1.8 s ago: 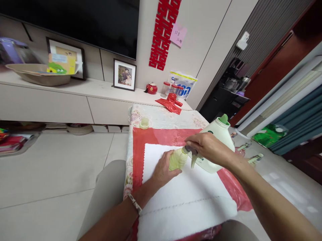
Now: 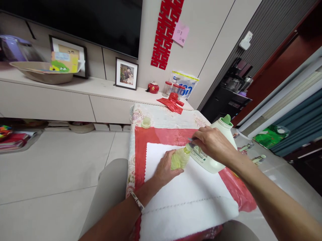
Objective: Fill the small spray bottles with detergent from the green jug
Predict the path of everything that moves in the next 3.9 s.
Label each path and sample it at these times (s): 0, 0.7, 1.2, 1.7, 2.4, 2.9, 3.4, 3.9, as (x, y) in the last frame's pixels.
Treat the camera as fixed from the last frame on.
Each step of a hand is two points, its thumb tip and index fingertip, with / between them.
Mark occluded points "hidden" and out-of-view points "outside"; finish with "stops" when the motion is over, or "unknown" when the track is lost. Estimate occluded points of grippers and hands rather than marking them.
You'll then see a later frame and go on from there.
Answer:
yellow spray bottle: (181, 158) (181, 158) (181, 159) (183, 156) (186, 153) (185, 150) (187, 150) (189, 154)
left hand: (180, 171)/(177, 152) (181, 171)/(178, 152) (180, 170)/(178, 151) (185, 163)/(181, 145) (187, 151)/(187, 146) (189, 151)/(188, 146) (191, 152)/(186, 145) (187, 150)/(189, 146)
right hand: (193, 140)/(193, 143) (192, 144)/(189, 146) (191, 144)/(189, 147) (191, 143)/(190, 145) (200, 145)/(189, 144) (192, 145)/(192, 148) (190, 144)/(195, 149) (195, 149)/(188, 146)

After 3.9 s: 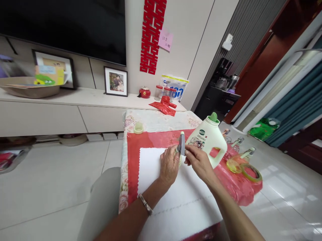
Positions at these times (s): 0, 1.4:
yellow spray bottle: (181, 155) (177, 161)
right hand: (185, 149)/(179, 147) (180, 159)/(178, 149)

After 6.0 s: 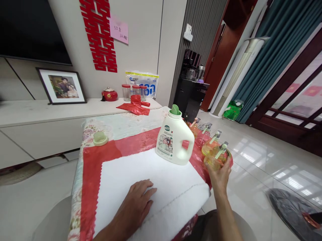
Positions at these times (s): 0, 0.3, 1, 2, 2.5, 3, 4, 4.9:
pale green detergent jug: (174, 139) (174, 139) (175, 140) (162, 147) (162, 151) stops
left hand: (147, 198)/(157, 191) (146, 199)/(156, 192) (139, 177)/(142, 166) (138, 174)/(140, 163) (139, 174)/(140, 162) (139, 174)/(140, 163) (140, 176)/(129, 159) (117, 163)/(113, 164)

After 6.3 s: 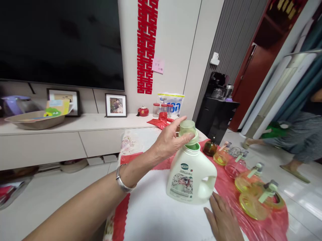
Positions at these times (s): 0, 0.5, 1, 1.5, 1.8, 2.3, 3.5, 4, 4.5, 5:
translucent green jug cap: (188, 131) (192, 135) (192, 135) (192, 134) (187, 129) (193, 135) (193, 137) (195, 138) (194, 140) (193, 140)
left hand: (194, 134)/(188, 116) (198, 140)/(194, 122) (199, 139)/(195, 124) (199, 137)/(198, 127) (194, 128)/(190, 124) (201, 137)/(194, 127) (196, 156)/(190, 133) (196, 156)/(192, 137) (196, 157)/(190, 137) (175, 185)/(171, 164)
right hand: (207, 208)/(208, 196) (207, 208)/(209, 195) (207, 208)/(209, 196) (207, 207)/(209, 196) (207, 208)/(209, 196) (207, 207)/(209, 195) (190, 136)/(188, 126) (191, 137)/(191, 127) (189, 141)/(190, 131) (209, 173)/(212, 156)

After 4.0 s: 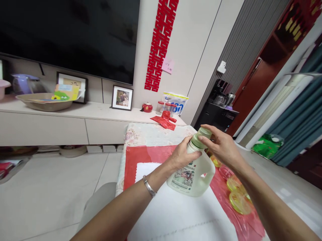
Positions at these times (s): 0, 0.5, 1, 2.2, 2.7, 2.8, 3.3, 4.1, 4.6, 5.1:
left hand: (201, 153)/(198, 137) (201, 153)/(197, 137) (179, 176)/(177, 158) (149, 209)/(158, 191) (153, 208)/(163, 183) (153, 205)/(163, 182) (154, 204)/(164, 181) (157, 205)/(167, 183) (159, 207)/(168, 184) (160, 205)/(170, 184)
right hand: (200, 136)/(200, 128) (197, 139)/(197, 131) (212, 167)/(215, 155) (170, 212)/(166, 206) (183, 216)/(197, 192) (182, 213)/(193, 190) (182, 210)/(192, 187) (182, 212)/(192, 188) (181, 212)/(190, 188) (182, 212)/(188, 187)

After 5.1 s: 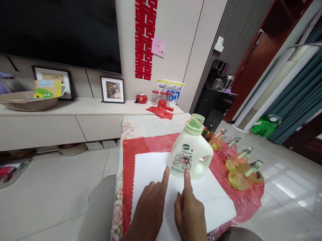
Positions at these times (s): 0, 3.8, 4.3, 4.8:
yellow spray bottle: (240, 178) (179, 204) (166, 189) (168, 201)
left hand: (159, 191)/(167, 171) (193, 225)/(183, 184) (174, 199)/(167, 176) (165, 172)/(174, 164)
right hand: (181, 195)/(186, 172) (182, 219)/(186, 185) (162, 205)/(175, 174) (172, 226)/(167, 177)

